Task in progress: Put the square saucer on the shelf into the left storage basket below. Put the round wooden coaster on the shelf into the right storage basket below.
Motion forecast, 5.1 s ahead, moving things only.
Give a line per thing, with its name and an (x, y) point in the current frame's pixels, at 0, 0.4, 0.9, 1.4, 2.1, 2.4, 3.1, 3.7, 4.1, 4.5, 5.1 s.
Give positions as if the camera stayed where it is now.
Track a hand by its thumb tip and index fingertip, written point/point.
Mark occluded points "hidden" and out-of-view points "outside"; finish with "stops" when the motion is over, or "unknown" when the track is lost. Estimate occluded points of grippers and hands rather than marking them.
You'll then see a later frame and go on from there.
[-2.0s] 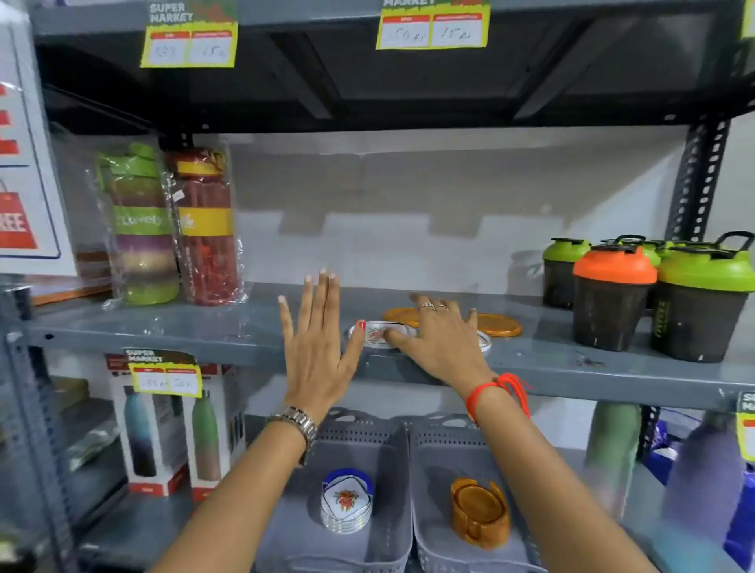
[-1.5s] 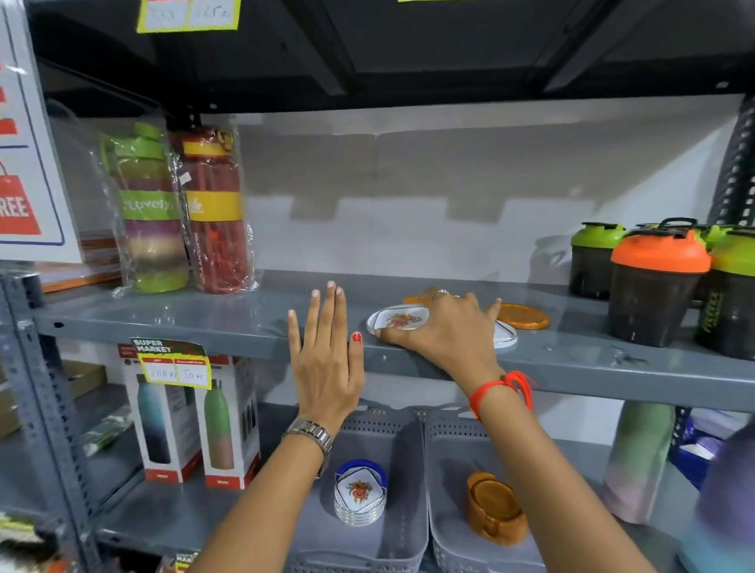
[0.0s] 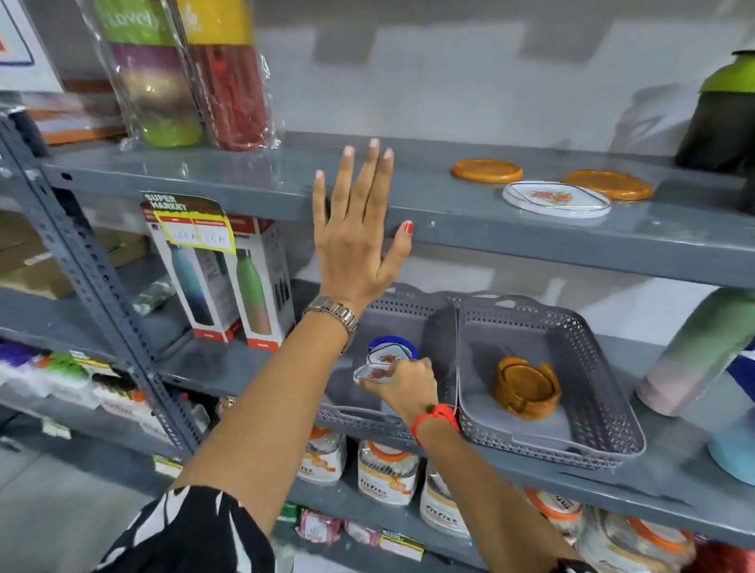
white floral square saucer: (377, 371) (390, 358) (393, 356) (393, 356) (393, 356) (393, 356) (393, 356) hidden hidden hidden hidden
white floral square saucer: (556, 198) (556, 198) (556, 198) (556, 198) (574, 73) (596, 25) (391, 372) (390, 356) (390, 349) (398, 352) (398, 352)
left hand: (408, 210)/(381, 152) (411, 214)/(382, 152) (410, 211)/(382, 151) (408, 212)/(390, 150) (408, 216)/(391, 155) (410, 219)/(393, 155) (408, 215)/(387, 156) (409, 212)/(385, 159) (407, 211)/(385, 159) (409, 212)/(389, 156) (438, 198)/(415, 137)
right hand: (355, 377)/(391, 383) (375, 365)/(401, 372) (391, 320)/(407, 319) (509, 191)/(606, 141) (492, 136)/(700, 6) (495, 119)/outside (367, 377)/(399, 380) (370, 371)/(407, 358) (373, 364)/(412, 332) (388, 335)/(419, 310) (500, 161)/(544, 144)

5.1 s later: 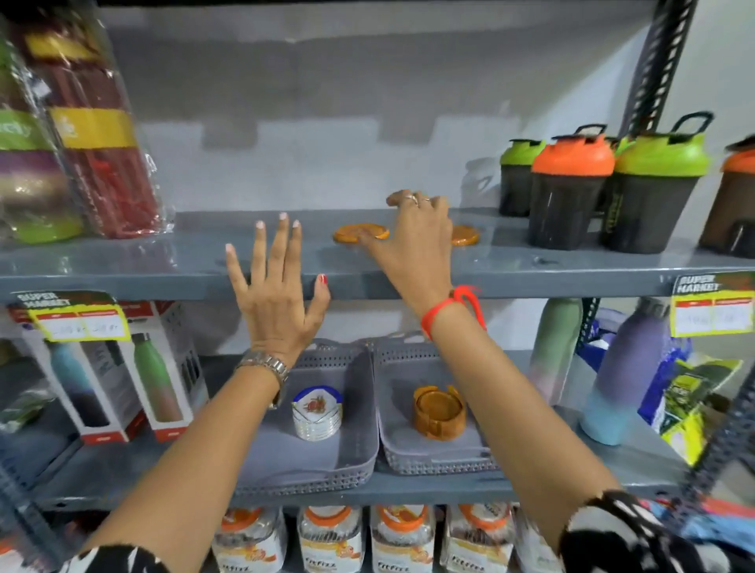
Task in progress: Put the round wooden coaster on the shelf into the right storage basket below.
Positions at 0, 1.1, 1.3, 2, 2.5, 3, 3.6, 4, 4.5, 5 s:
round wooden coaster: (360, 234) (381, 169) (392, 162) (417, 393) (430, 398) (438, 402) stops
round wooden coaster: (459, 235) (459, 235) (459, 235) (459, 235) (459, 235) (459, 235) (459, 235) (434, 235) (423, 226) (424, 168)
left hand: (317, 263)/(291, 218) (320, 268)/(296, 227) (321, 265)/(295, 225) (353, 280)/(339, 234) (353, 281)/(338, 236) (354, 279)/(337, 236) (350, 281)/(334, 235) (348, 282)/(334, 238) (350, 282)/(335, 237) (355, 277)/(339, 235)
right hand: (359, 231)/(389, 215) (361, 213)/(441, 151) (366, 215)/(455, 150) (400, 411)/(431, 397) (429, 400)/(448, 400) (427, 379)/(450, 374) (436, 225)/(464, 210) (422, 235)/(463, 228) (403, 228)/(447, 225) (399, 208)/(482, 154)

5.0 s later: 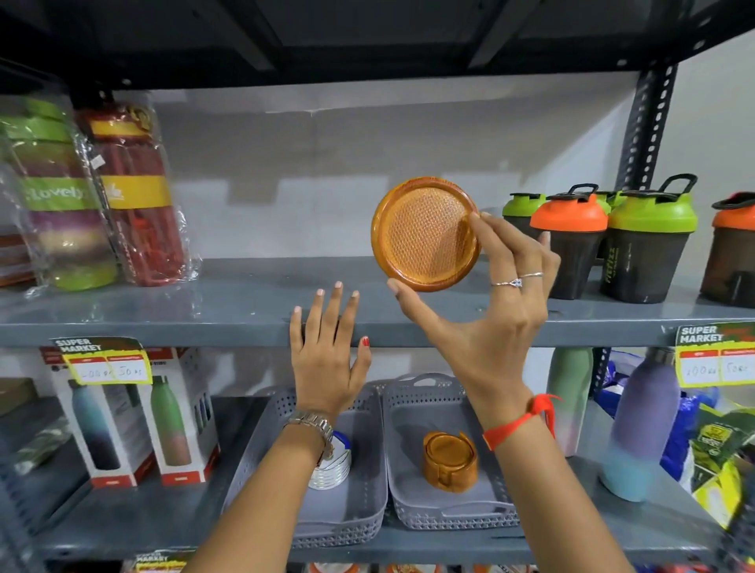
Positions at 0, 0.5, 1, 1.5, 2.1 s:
round wooden coaster: (426, 234) (427, 399) (446, 448) stops
right hand: (404, 268)/(478, 221) (416, 431)/(448, 388) (429, 449)/(453, 449) (421, 464)/(450, 427) (425, 453)/(457, 435)

